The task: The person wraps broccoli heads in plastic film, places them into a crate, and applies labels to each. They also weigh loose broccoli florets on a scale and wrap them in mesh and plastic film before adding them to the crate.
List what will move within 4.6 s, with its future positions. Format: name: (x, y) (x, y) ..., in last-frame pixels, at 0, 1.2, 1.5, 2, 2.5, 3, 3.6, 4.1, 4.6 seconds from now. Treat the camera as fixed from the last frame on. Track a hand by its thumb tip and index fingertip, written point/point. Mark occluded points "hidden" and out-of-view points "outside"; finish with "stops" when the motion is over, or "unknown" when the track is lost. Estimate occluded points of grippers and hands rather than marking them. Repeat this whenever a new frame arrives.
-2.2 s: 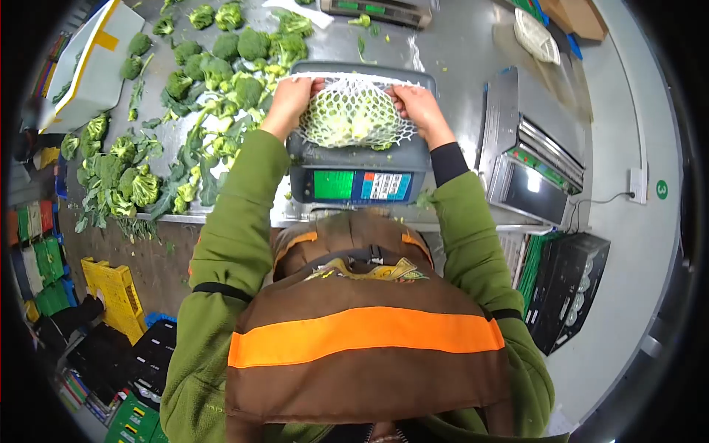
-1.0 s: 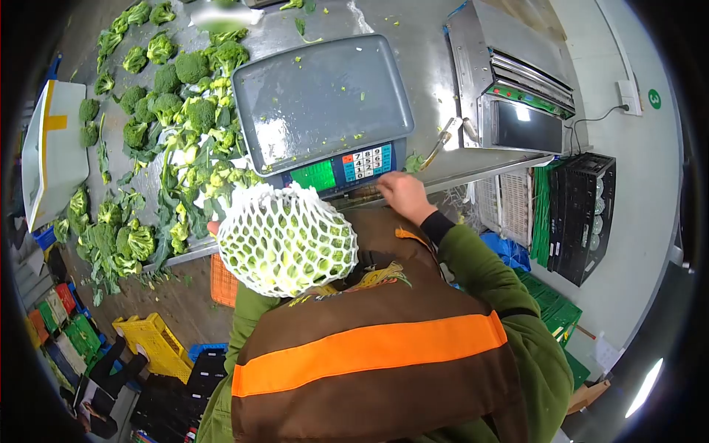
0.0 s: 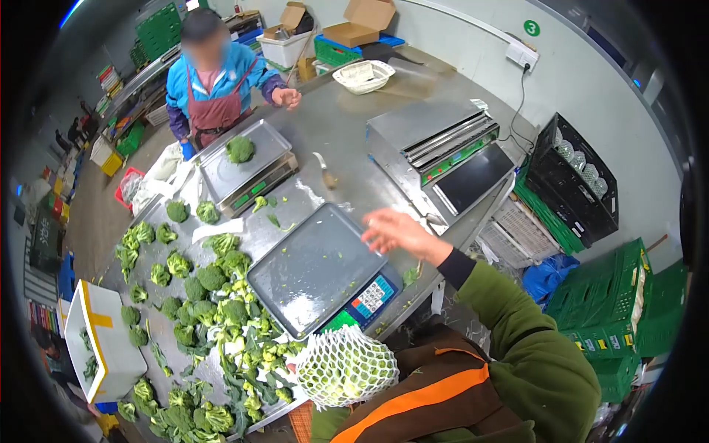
broccoli in white foam net: hidden (547, 217) (537, 193) (535, 168) (460, 101) (431, 112) (431, 112) (431, 112) (442, 119)
sheet of clear plastic film: hidden hidden hidden hidden hidden (455, 134) (460, 134) (428, 102) (449, 111)
right hand: (375, 224)/(367, 224) (575, 219)/(561, 216) (565, 191)/(550, 190) (549, 161)/(533, 157) (481, 99)/(469, 99) (473, 107)/(471, 109) (484, 125)/(483, 123) (437, 79)/(434, 80) (462, 113)/(447, 93)

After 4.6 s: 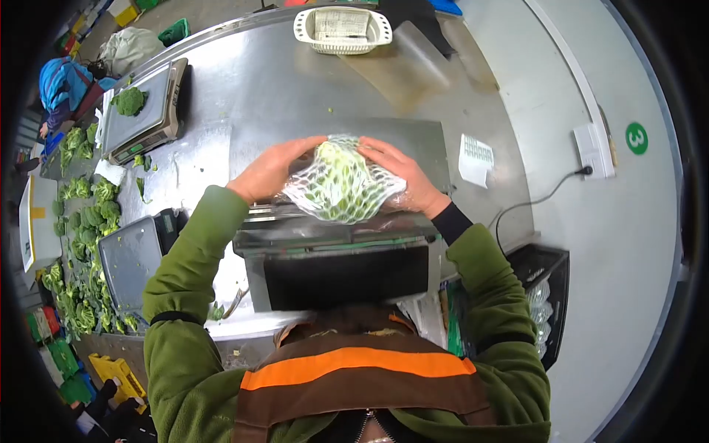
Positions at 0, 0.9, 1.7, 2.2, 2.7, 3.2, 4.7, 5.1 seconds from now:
broccoli in white foam net: (341, 181) (360, 319) (352, 311) (358, 369) (363, 390) (453, 374) (499, 376) (498, 381)
sheet of clear plastic film: (343, 186) (362, 311) (352, 295) (350, 356) (368, 383) (459, 376) (499, 376) (498, 381)
left hand: (310, 180)/(326, 141) (325, 331)/(321, 337) (349, 324)/(348, 315) (332, 341)/(343, 334) (366, 354)/(374, 332) (447, 385)/(452, 348) (493, 379)/(505, 373) (514, 375)/(521, 371)
right hand: (370, 199)/(365, 151) (426, 321)/(409, 322) (360, 309)/(352, 306) (367, 355)/(362, 340) (369, 346)/(373, 344) (480, 403)/(479, 374) (500, 379)/(503, 382) (506, 380)/(508, 379)

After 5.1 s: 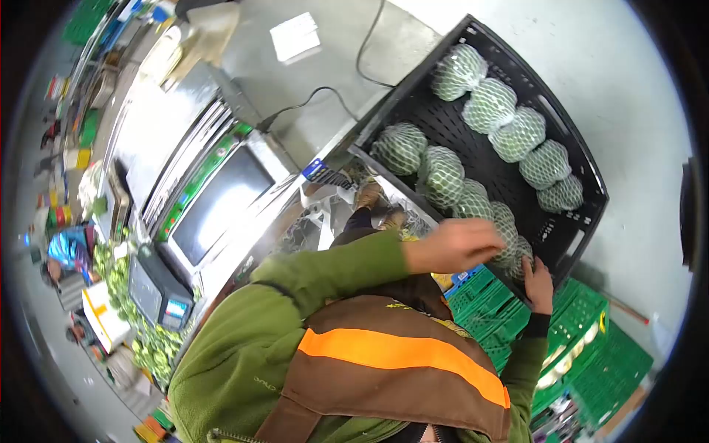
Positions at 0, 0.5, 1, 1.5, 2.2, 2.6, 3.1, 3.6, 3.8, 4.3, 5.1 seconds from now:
white backing strip of blue labels: (327, 175) (327, 175) (319, 173) (353, 226) (335, 163) (269, 142) (319, 114) (360, 121) (372, 129) (309, 180) (416, 172)
blue and white label: hidden (314, 169) (317, 171) (374, 232) (464, 98) (457, 74) stops
blue and white label: hidden hidden hidden hidden hidden hidden hidden (383, 116) (401, 126) (490, 109) (491, 109)
left hand: (486, 252)/(495, 241) (315, 185)/(301, 187) (316, 179)/(314, 182) (363, 248)/(365, 237) (320, 165)/(323, 152) (211, 149)/(205, 143) (301, 96)/(311, 82) (363, 107)/(378, 97) (375, 122)/(381, 109) (311, 174)/(308, 150) (406, 153)/(405, 146)
right hand: (525, 258)/(536, 254) (482, 225)/(485, 211) (466, 251)/(470, 239) (427, 249)/(426, 226) (480, 96)/(478, 97) (470, 73)/(483, 70) (361, 97)/(362, 50) (398, 116)/(404, 102) (436, 127)/(440, 117) (494, 106)/(504, 104) (497, 158)/(499, 149)

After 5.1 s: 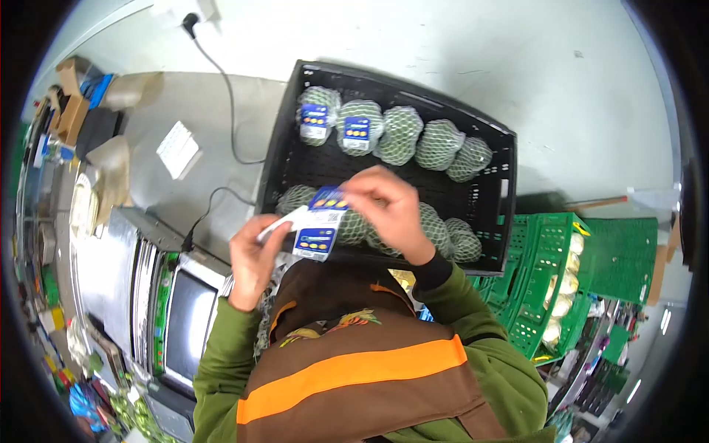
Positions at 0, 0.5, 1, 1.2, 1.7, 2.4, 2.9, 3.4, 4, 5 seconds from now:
white backing strip of blue labels: (310, 233) (325, 260) (343, 238) (352, 244) (379, 254) (375, 246) (405, 235) (374, 253) (359, 261) (278, 279)
blue and white label: (327, 205) (402, 142) stops
blue and white label: hidden hidden (348, 241) (362, 242) (437, 172) (441, 154) stops
blue and white label: hidden hidden hidden hidden hidden (379, 251) (445, 188) (478, 171) stops
blue and white label: hidden hidden hidden hidden hidden hidden hidden hidden (360, 265) (298, 202)
left hand: (284, 231)/(280, 226) (315, 261)/(320, 246) (330, 222)/(336, 208) (342, 228)/(348, 221) (334, 231)/(333, 226) (371, 237)/(373, 223) (357, 230)/(354, 223) (359, 249)/(362, 243) (342, 258)/(346, 248) (269, 286)/(267, 276)
right hand: (353, 196)/(352, 186) (404, 139)/(414, 129) (358, 232)/(352, 210) (376, 234)/(377, 223) (450, 158)/(452, 151) (434, 192)/(435, 163) (471, 184)/(470, 178) (484, 168)/(498, 153) (426, 200)/(425, 181) (294, 191)/(301, 187)

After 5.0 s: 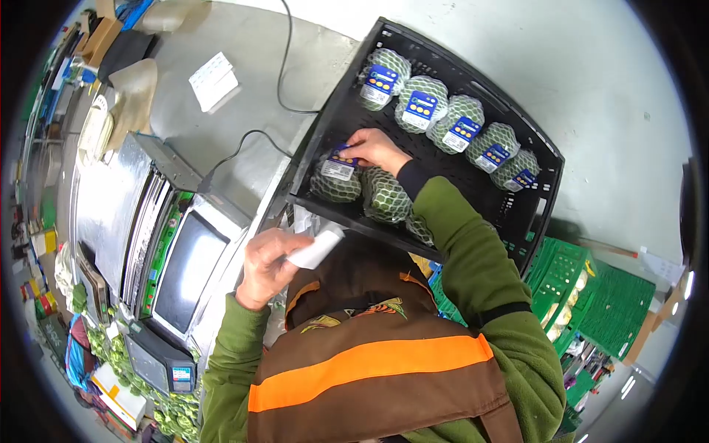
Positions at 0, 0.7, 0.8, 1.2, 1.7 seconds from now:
white backing strip of blue labels: (316, 248) (255, 258) (250, 268) (272, 256) (291, 248)
blue and white label: (340, 164) hidden hidden hidden (335, 179)
blue and white label: hidden (266, 251) (259, 263) (274, 249) (431, 154)
left hand: (303, 254)/(304, 243) (249, 273)/(249, 262) (242, 283)/(243, 273) (266, 255)/(262, 253) (292, 248)/(290, 233)
right hand: (341, 152)/(349, 150) (269, 249)/(260, 235) (265, 255)/(256, 241) (274, 243)/(271, 237) (440, 135)/(430, 130)

